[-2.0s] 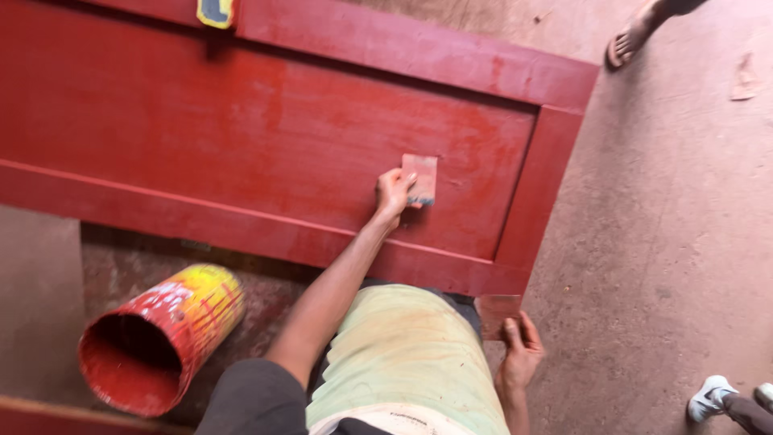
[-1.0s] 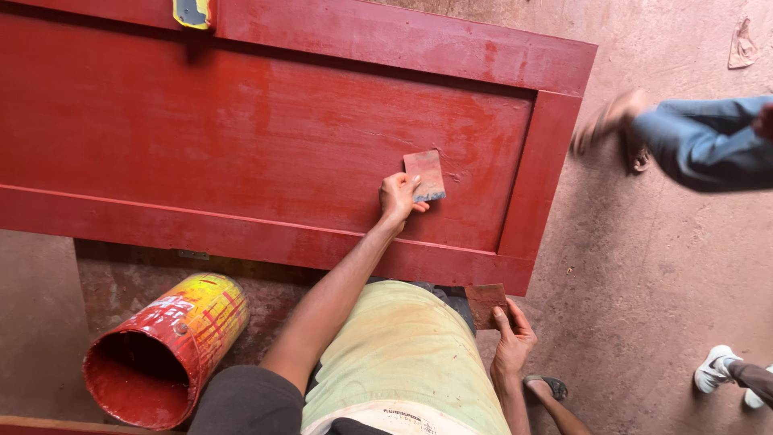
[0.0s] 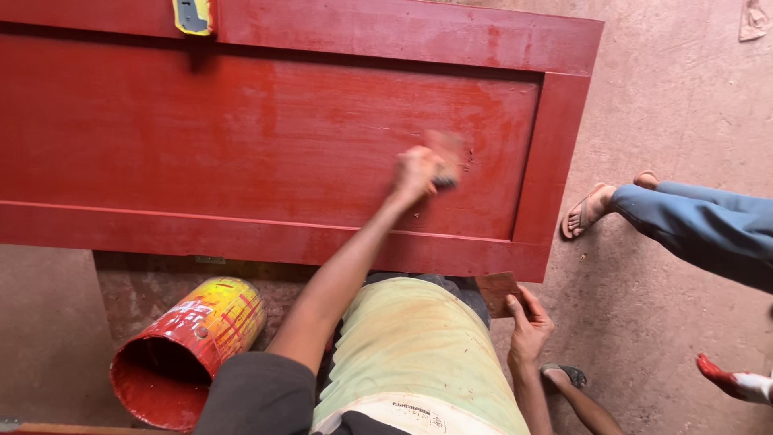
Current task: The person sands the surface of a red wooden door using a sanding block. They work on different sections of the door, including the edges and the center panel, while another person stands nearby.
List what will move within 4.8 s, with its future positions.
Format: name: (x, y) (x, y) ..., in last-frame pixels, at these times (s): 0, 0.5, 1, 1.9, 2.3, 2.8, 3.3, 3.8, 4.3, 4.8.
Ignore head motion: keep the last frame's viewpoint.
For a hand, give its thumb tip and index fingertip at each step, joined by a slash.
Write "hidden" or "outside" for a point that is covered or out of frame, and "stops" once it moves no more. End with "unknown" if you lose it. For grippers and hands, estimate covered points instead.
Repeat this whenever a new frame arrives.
rectangular scraper blade with dark edge: (444, 158) (432, 159) (453, 145) (437, 140) (464, 153) (429, 149) (417, 162) (472, 193) (444, 166) (451, 174)
square reddish scraper blade: (498, 295) (498, 295) (499, 299) (504, 287) (516, 297) (513, 291) (517, 291) (517, 290) (512, 285) (513, 280)
left hand: (436, 158)/(437, 164) (422, 150)/(418, 150) (452, 126)/(454, 125) (429, 134)/(433, 123) (461, 135)/(472, 135) (425, 151)/(423, 147) (413, 153)/(406, 153) (467, 188)/(469, 190) (443, 163)/(433, 153) (450, 168)/(439, 165)
right hand: (510, 298)/(517, 284) (510, 300)/(519, 287) (511, 303)/(518, 290) (514, 291)/(519, 279) (528, 303)/(536, 290) (525, 296)/(532, 285) (527, 295)/(536, 283) (527, 295)/(534, 283) (521, 291)/(529, 279) (524, 284)/(531, 272)

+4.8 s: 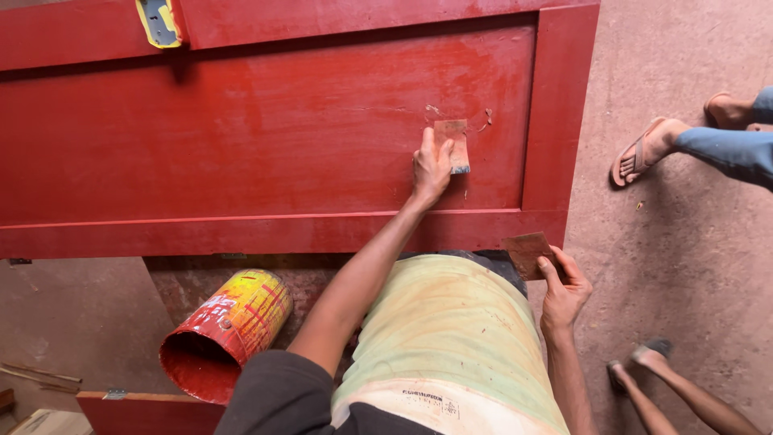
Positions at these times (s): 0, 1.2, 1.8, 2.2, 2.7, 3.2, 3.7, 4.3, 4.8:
rectangular scraper blade with dark edge: (453, 146) (475, 138) (428, 132) (452, 142) (450, 107) hidden hidden hidden (395, 177)
square reddish scraper blade: (529, 256) (533, 265) (533, 257) (541, 264) (537, 267) (547, 261) (545, 260) (541, 262) (532, 259)
left hand: (450, 140)/(438, 139) (471, 130)/(464, 119) (427, 130)/(429, 136) (451, 136)/(446, 124) (446, 103)/(439, 101) (510, 101)/(505, 94) (495, 170)/(503, 167) (424, 204)/(423, 204) (392, 180)/(392, 165)
right hand: (542, 260)/(549, 246) (547, 268)/(551, 256) (547, 263)/(552, 248) (555, 267)/(563, 252) (551, 271)/(557, 257) (559, 265)/(565, 252) (558, 265)/(565, 252) (552, 265)/(559, 253) (542, 263)/(551, 250)

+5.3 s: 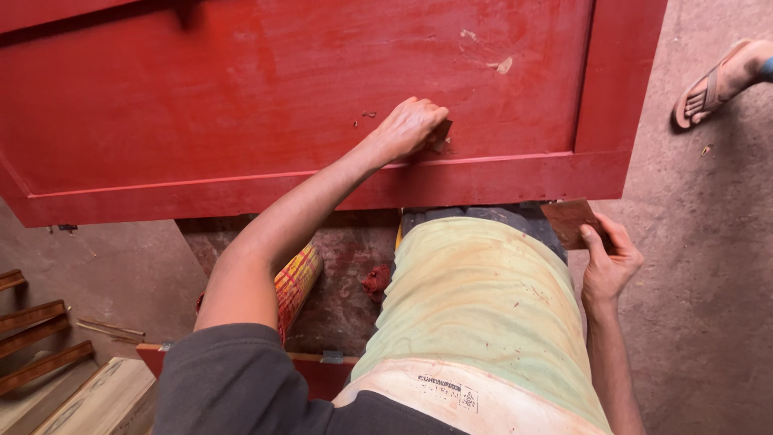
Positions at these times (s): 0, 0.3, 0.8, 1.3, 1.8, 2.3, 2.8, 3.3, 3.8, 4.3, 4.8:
rectangular scraper blade with dark edge: (440, 134) (446, 151) hidden hidden hidden (444, 158) (451, 226) (413, 201) (380, 161) stops
square reddish scraper blade: (572, 225) (568, 223) (563, 220) (562, 221) (574, 223) (556, 189) (514, 158) (558, 3) (555, 2) (551, 5) outside
left hand: (436, 137)/(433, 130) (450, 154)/(451, 148) (470, 145)/(468, 145) (394, 153)/(396, 153) (301, 136)/(302, 137) (431, 135)/(444, 125) (428, 213)/(439, 205) (391, 186)/(404, 181) (359, 142)/(373, 144) (372, 142)/(384, 146) (373, 148)/(379, 160)
right hand: (583, 228)/(593, 213) (580, 226)/(590, 212) (574, 223)/(585, 209) (574, 223)/(583, 208) (588, 227)/(600, 211) (558, 185)/(573, 180) (528, 159)/(533, 149) outside/(582, 13) outside/(576, 12) (563, 0)/(560, 18) outside

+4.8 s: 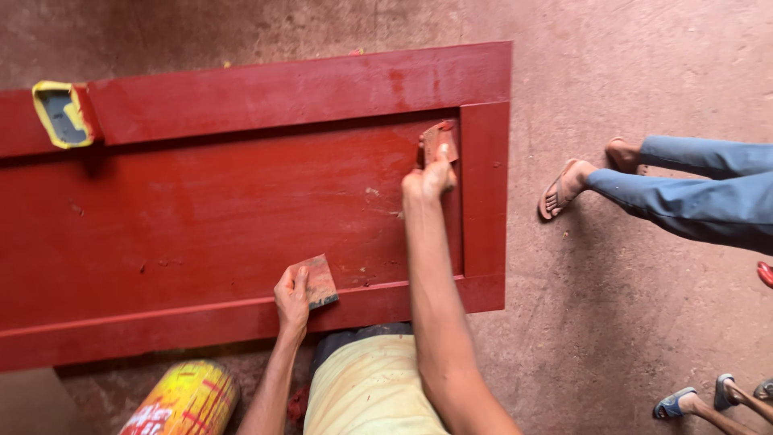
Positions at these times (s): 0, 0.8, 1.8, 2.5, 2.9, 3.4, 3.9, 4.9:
rectangular scraper blade with dark edge: (315, 282) (308, 261) stops
square reddish scraper blade: (440, 144) (478, 254) (534, 245) (440, 161) (437, 138) (432, 126) (477, 245) (514, 247)
left hand: (303, 269)/(310, 278) (426, 155)/(410, 136) (326, 2)/outside (386, 143)/(385, 139) (350, 202)/(352, 198) (373, 201)/(373, 199) (455, 112)/(452, 105) (457, 109)/(450, 103)
right hand: (448, 148)/(442, 147) (483, 253)/(490, 257) (541, 243)/(545, 249) (448, 160)/(450, 172) (445, 137)/(444, 146) (438, 124)/(433, 120) (486, 245)/(480, 234) (526, 246)/(521, 233)

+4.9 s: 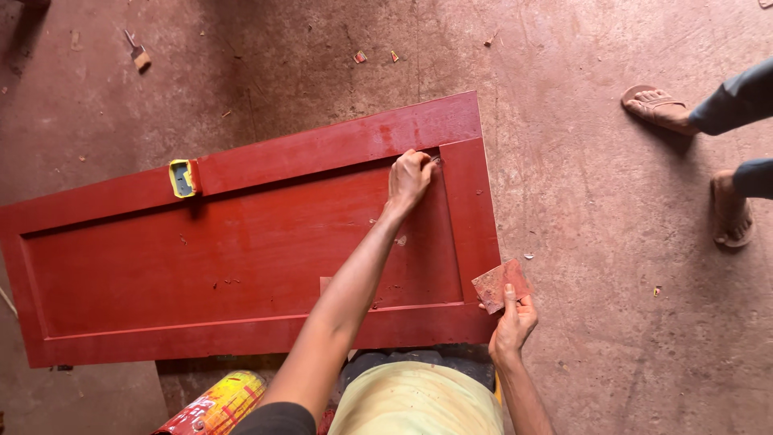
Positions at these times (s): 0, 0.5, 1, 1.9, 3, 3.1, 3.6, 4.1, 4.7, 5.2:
square reddish scraper blade: (500, 286) (488, 278) (429, 239) hidden (418, 199) (385, 210) (322, 279) (320, 283) (369, 225) (405, 197)
left hand: (433, 161)/(427, 158) (349, 125)/(347, 132) (149, 240)/(126, 237) (396, 184)/(393, 178) (412, 183)/(406, 180) (381, 197)/(376, 192) (317, 267)/(316, 266) (318, 270)/(317, 271) (367, 213)/(360, 212) (406, 181)/(399, 182)
right hand: (511, 285)/(509, 273) (495, 278)/(496, 266) (431, 233)/(435, 240) (486, 314)/(482, 310) (468, 297)/(465, 292) (468, 269)/(464, 266) (408, 183)/(409, 180) (404, 164)/(408, 164) (413, 171)/(413, 171) (433, 184)/(434, 182)

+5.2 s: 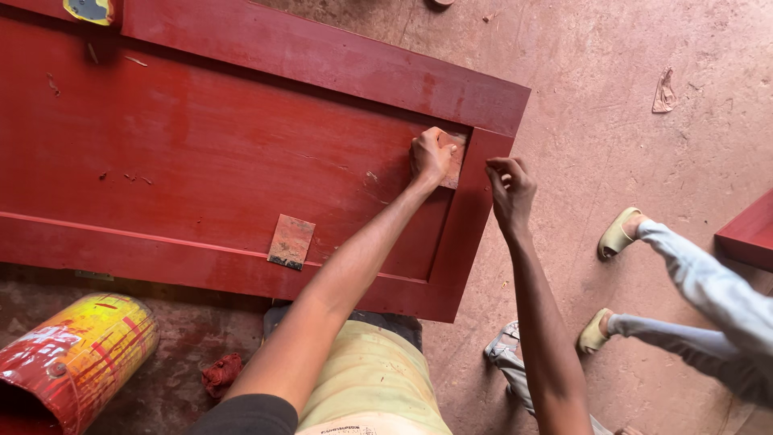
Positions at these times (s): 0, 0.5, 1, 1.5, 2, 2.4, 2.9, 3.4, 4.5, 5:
square reddish scraper blade: (444, 160) (419, 167) (405, 196) (417, 197) (451, 170) (444, 165) (461, 185) (467, 253) (446, 150) (446, 138)
left hand: (455, 144)/(446, 142) (423, 149)/(416, 143) (407, 181)/(403, 181) (415, 179)/(415, 182) (393, 175)/(392, 172) (396, 183)/(397, 180) (402, 169)/(402, 166) (452, 118)/(448, 121) (220, 191)/(202, 179) (303, 170)/(298, 158)
right hand: (490, 164)/(491, 163) (461, 157)/(468, 139) (485, 133)/(482, 126) (471, 193)/(468, 194) (454, 177)/(449, 182) (446, 172)/(441, 181) (463, 197)/(466, 192) (468, 265)/(467, 263) (443, 154)/(440, 162) (446, 148)/(444, 157)

